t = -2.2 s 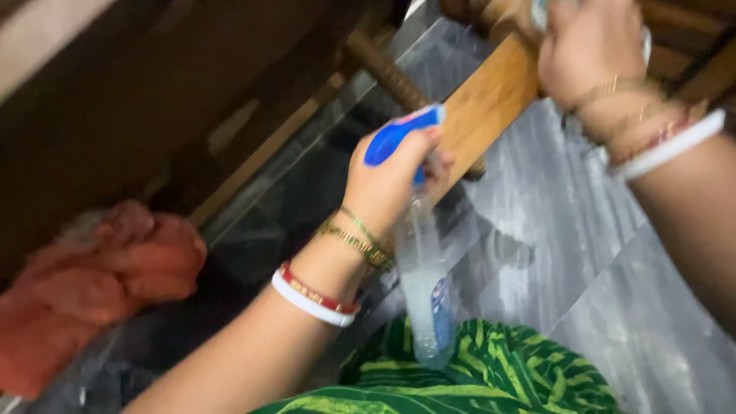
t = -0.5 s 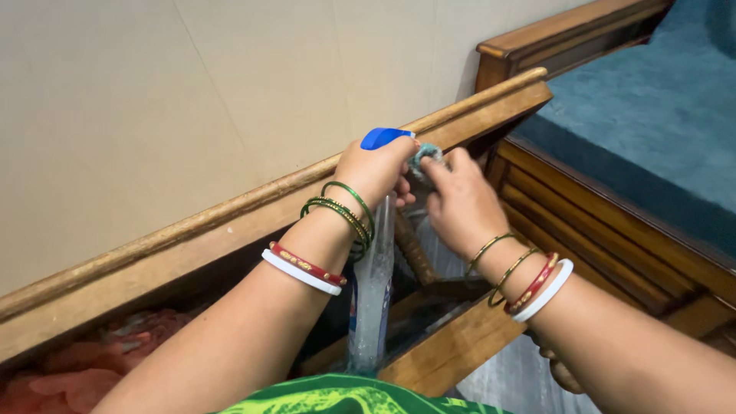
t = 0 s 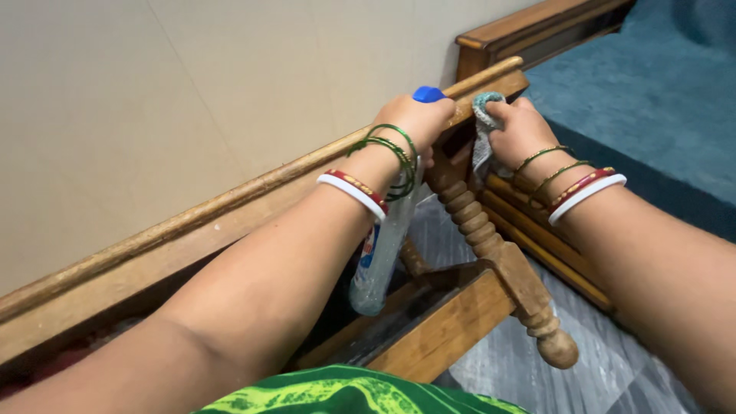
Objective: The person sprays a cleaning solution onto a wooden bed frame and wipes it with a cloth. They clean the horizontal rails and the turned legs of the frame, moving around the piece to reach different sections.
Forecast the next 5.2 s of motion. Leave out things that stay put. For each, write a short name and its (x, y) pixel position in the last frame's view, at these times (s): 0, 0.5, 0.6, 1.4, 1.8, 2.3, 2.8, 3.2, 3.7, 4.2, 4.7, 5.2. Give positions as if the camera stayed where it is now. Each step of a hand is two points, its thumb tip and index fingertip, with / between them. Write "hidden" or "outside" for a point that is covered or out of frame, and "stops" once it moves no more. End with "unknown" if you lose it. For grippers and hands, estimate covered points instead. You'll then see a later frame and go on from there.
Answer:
clear spray bottle with blue trigger head: (397, 216) (324, 227) (311, 226) (310, 234) (308, 232) (311, 232) (309, 238) (306, 236) (320, 234) (311, 229) (307, 235) (292, 238)
teal and white cleaning cloth: (485, 121) (456, 117) (492, 94) (520, 75) (522, 72) (421, 125) (398, 149) (481, 108) (478, 84) (423, 121) (432, 123) (474, 89)
left hand: (452, 103)/(438, 133) (366, 138)/(371, 145) (358, 149)/(365, 152) (358, 161)/(360, 162) (356, 160)/(358, 160) (353, 159)/(358, 158) (354, 163)/(357, 164) (354, 164)/(359, 165) (368, 156)/(364, 151) (356, 153)/(362, 140) (345, 158)/(348, 158) (342, 160)/(346, 158)
right hand: (494, 133)/(485, 106) (467, 149)/(456, 121) (499, 119)/(489, 90) (513, 84)/(530, 83) (520, 100)/(519, 78) (440, 157)/(423, 130) (420, 177)/(405, 146) (477, 136)/(471, 110) (482, 117)/(481, 96) (441, 155)/(425, 130) (446, 159)/(438, 126) (467, 116)/(473, 97)

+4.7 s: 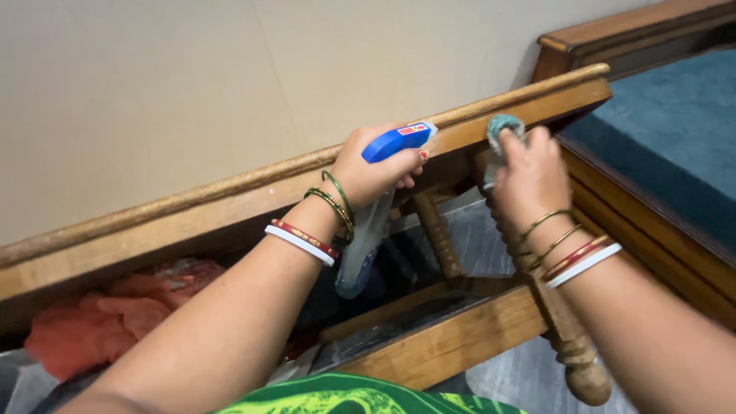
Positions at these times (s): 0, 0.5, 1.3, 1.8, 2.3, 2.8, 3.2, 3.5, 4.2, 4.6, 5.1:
clear spray bottle with blue trigger head: (370, 221) (356, 221) (218, 268) (198, 271) (202, 273) (205, 276) (206, 273) (206, 272) (204, 272) (205, 278) (192, 266)
teal and white cleaning cloth: (503, 133) (552, 104) (351, 174) (456, 143) (373, 162) (283, 190) (452, 147) (317, 182) (294, 191) (460, 148) (424, 154)
left hand: (419, 155)/(420, 155) (416, 157)/(418, 155) (251, 185)/(264, 181) (240, 191)/(254, 190) (244, 193)/(257, 194) (250, 195)/(259, 194) (250, 193)/(261, 193) (249, 193)/(261, 193) (248, 196)/(262, 192) (256, 202)/(270, 195) (231, 195)/(244, 189)
right hand: (511, 170)/(508, 137) (540, 131)/(549, 112) (360, 218)/(351, 184) (453, 172)/(452, 146) (393, 190)/(379, 167) (298, 229)/(279, 202) (452, 172)/(446, 159) (333, 215)/(318, 190) (310, 222)/(295, 201) (452, 187)/(455, 166) (429, 189)/(423, 170)

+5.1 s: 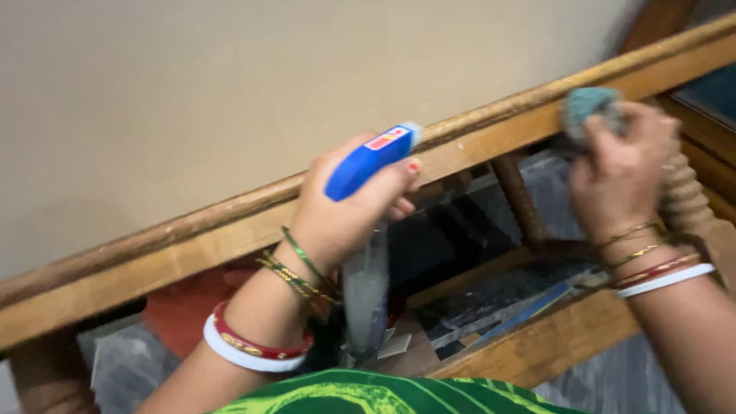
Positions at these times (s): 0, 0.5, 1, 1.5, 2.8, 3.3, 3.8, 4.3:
clear spray bottle with blue trigger head: (367, 253) (325, 275) (322, 284) (139, 348) (171, 319) (162, 330) (215, 357) (163, 406)
teal and white cleaning cloth: (590, 112) (473, 164) (531, 136) (509, 128) (506, 177) (370, 228) (335, 276) (369, 218)
left hand: (411, 170)/(413, 162) (343, 184)/(343, 176) (357, 189)/(360, 181) (188, 241)/(206, 230) (178, 222)/(189, 211) (190, 245)/(203, 218) (232, 279)/(228, 241) (196, 301)/(222, 251)
right hand: (592, 154)/(589, 131) (499, 200)/(481, 175) (533, 180)/(526, 152) (506, 175)/(492, 162) (542, 143)/(504, 126) (395, 174)/(362, 170) (348, 229)/(320, 225) (380, 154)/(370, 150)

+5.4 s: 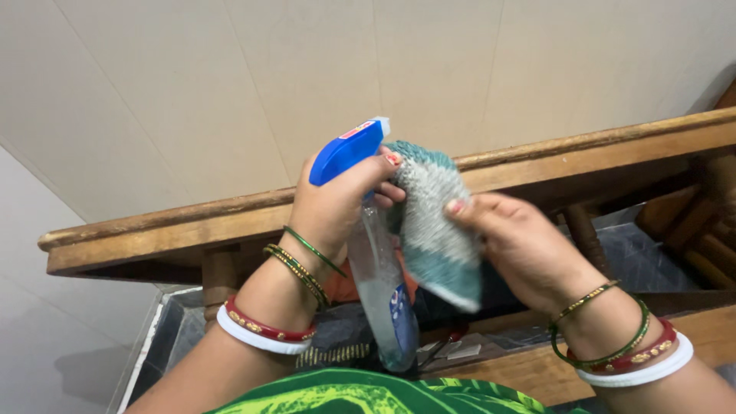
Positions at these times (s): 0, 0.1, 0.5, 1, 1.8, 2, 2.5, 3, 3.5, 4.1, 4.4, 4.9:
clear spray bottle with blue trigger head: (371, 251) (369, 254) (387, 272) (408, 282) (319, 299) (302, 294) (266, 287) (305, 274) stops
teal and white cleaning cloth: (434, 221) (459, 214) (531, 203) (540, 172) (439, 197) (394, 220) (514, 175) (526, 175) (445, 202) (475, 201) (603, 168) (585, 169)
left hand: (387, 159)/(392, 158) (399, 169)/(403, 167) (424, 191)/(421, 184) (468, 191)/(453, 199) (369, 219)/(368, 219) (343, 209)/(348, 208) (301, 197)/(306, 190) (345, 199)/(351, 197) stops
right hand: (453, 202)/(437, 212) (490, 171)/(458, 174) (513, 181)/(526, 156) (540, 207)/(539, 165) (449, 237)/(438, 199) (413, 249)/(393, 219) (518, 204)/(513, 175) (539, 200)/(529, 176) (457, 236)/(446, 204) (483, 235)/(476, 202) (599, 202)/(603, 170) (587, 206)/(587, 175)

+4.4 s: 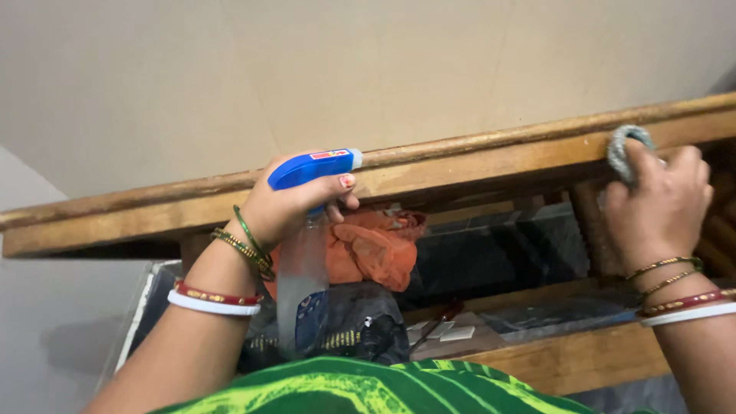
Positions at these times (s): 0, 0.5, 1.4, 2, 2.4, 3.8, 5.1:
clear spray bottle with blue trigger head: (302, 255) (306, 255) (303, 257) (318, 252) (318, 249) (390, 234) (208, 308)
teal and white cleaning cloth: (628, 149) (607, 150) (621, 162) (666, 151) outside outside (554, 161)
left hand: (346, 180)/(352, 175) (346, 178)/(352, 175) (347, 182)/(355, 174) (364, 178)/(370, 170) (370, 177)/(376, 167) (451, 172)/(455, 163) (210, 215)/(216, 201)
right hand: (620, 187)/(628, 153) (606, 191)/(609, 157) (594, 200)/(624, 170) (648, 182)/(677, 161) (686, 165)/(712, 146) (715, 117)/outside (542, 193)/(545, 161)

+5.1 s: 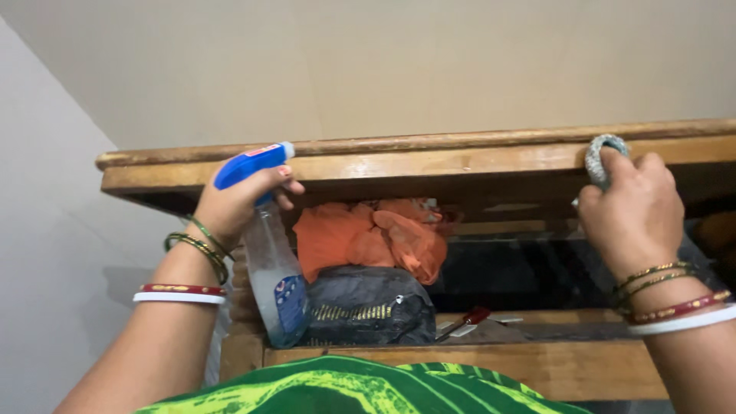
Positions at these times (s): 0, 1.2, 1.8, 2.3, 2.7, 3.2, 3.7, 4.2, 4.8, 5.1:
clear spray bottle with blue trigger head: (270, 251) (290, 265) (275, 272) (309, 262) (319, 265) (283, 274) (361, 264) (254, 280) (253, 341) (248, 346)
teal and white cleaning cloth: (604, 158) (423, 164) (499, 157) (497, 160) (494, 161) (342, 178) (487, 158) (412, 165) (377, 172) (475, 166)
left hand: (281, 171)/(286, 161) (324, 173)/(322, 181) (303, 180)/(298, 187) (330, 173)/(330, 186) (346, 180)/(342, 191) (314, 178)/(312, 184) (405, 177)/(396, 190) (285, 182)/(283, 194) (264, 247)/(273, 262) (253, 259)/(268, 271)
right hand: (587, 188)/(594, 158) (431, 198)/(422, 165) (503, 188)/(497, 159) (496, 193)/(493, 159) (494, 192)/(489, 160) (359, 203)/(342, 178) (497, 187)/(487, 159) (424, 196)/(416, 171) (404, 199)/(386, 177) (482, 194)/(473, 164)

